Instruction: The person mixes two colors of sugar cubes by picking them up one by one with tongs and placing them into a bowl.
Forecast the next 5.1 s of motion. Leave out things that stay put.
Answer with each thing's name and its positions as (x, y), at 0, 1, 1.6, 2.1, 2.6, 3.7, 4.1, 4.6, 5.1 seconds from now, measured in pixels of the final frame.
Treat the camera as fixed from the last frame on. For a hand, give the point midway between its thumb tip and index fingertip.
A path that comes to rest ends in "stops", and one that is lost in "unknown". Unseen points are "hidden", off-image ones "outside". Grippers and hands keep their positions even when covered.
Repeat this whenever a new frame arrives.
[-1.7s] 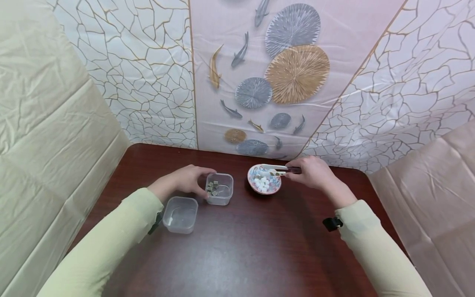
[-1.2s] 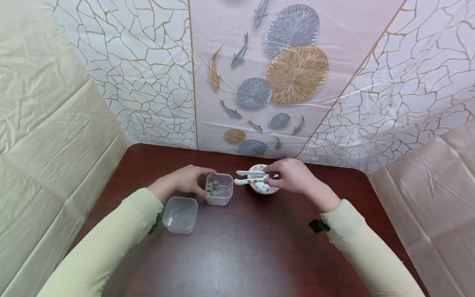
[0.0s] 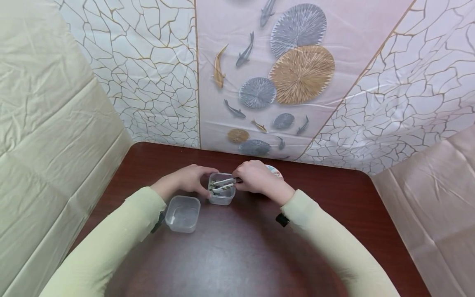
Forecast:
small white-tipped tongs: (226, 183) (226, 183) (244, 179) (269, 172) (286, 173) (259, 175) (241, 179) (227, 180) (223, 182)
green sugar cube: hidden (214, 187) (224, 182) (248, 172) (267, 173) hidden hidden hidden hidden
right hand: (244, 183) (244, 183) (259, 180) (282, 172) (297, 173) (272, 175) (255, 179) (243, 180) (241, 181)

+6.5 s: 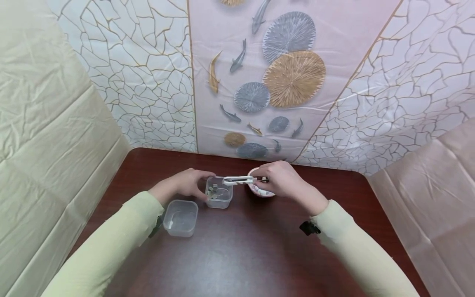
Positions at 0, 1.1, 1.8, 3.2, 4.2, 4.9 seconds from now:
small white-tipped tongs: (244, 180) (274, 178) (271, 175) (224, 184) (223, 190) (225, 186)
green sugar cube: (224, 181) (256, 179) hidden hidden hidden hidden
right hand: (258, 180) (286, 179) (282, 176) (242, 185) stops

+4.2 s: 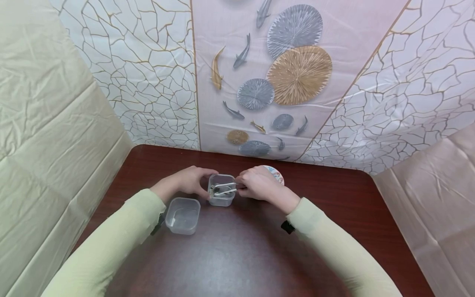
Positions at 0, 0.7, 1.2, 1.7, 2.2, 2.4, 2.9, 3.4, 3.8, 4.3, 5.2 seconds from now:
small white-tipped tongs: (226, 188) (228, 184) (227, 185) (224, 185) (224, 184) (225, 184) (231, 183) (250, 177) (273, 174) (280, 177) (260, 176)
green sugar cube: hidden hidden hidden hidden hidden (216, 186) (214, 185) (228, 178) (252, 174) (262, 176) hidden
right hand: (246, 188) (246, 184) (245, 186) (240, 185) (239, 185) (242, 184) (247, 182) (265, 178) (285, 175) (293, 178) (273, 177)

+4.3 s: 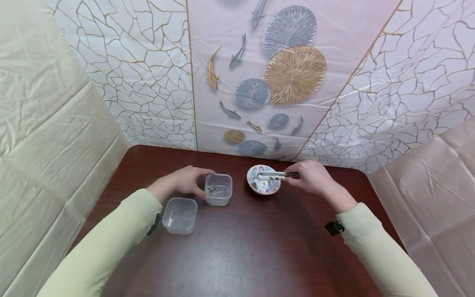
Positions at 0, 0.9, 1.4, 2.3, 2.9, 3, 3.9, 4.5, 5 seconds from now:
small white-tipped tongs: (277, 176) (257, 175) (236, 183) (222, 188) (224, 185) (226, 184) (271, 173) (278, 176) (274, 172)
green sugar cube: hidden hidden hidden (213, 193) (210, 190) (210, 188) (250, 174) (258, 178) hidden
right hand: (289, 177) (269, 176) (251, 182) (240, 185) (243, 184) (244, 183) (282, 174) (291, 177) (284, 172)

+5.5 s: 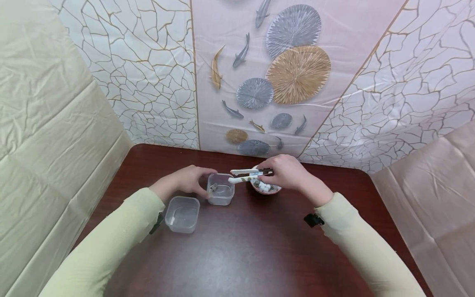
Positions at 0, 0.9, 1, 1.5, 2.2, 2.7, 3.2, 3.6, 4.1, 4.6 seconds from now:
small white-tipped tongs: (251, 175) (223, 183) (223, 183) (226, 184) (225, 185) (225, 185) (228, 184) (240, 179) (262, 171) (281, 173)
green sugar cube: hidden hidden hidden hidden (214, 190) (213, 190) (214, 189) (221, 182) (241, 172) (261, 173)
right hand: (262, 174) (240, 181) (240, 181) (244, 182) (243, 183) (242, 183) (247, 183) (255, 179) (275, 171) (292, 174)

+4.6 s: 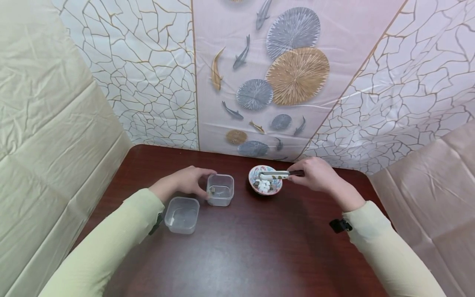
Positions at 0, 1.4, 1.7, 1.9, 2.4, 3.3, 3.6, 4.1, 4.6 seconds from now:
small white-tipped tongs: (281, 174) (239, 180) (232, 183) (227, 183) (222, 184) (236, 179) (248, 176) (268, 174) (280, 174)
green sugar cube: (212, 191) (212, 191) (212, 191) (212, 191) (212, 192) (219, 184) (230, 180) (248, 177) (260, 177)
right hand: (292, 175) (252, 179) (245, 179) (242, 180) (238, 181) (250, 177) (262, 175) (280, 173) (292, 175)

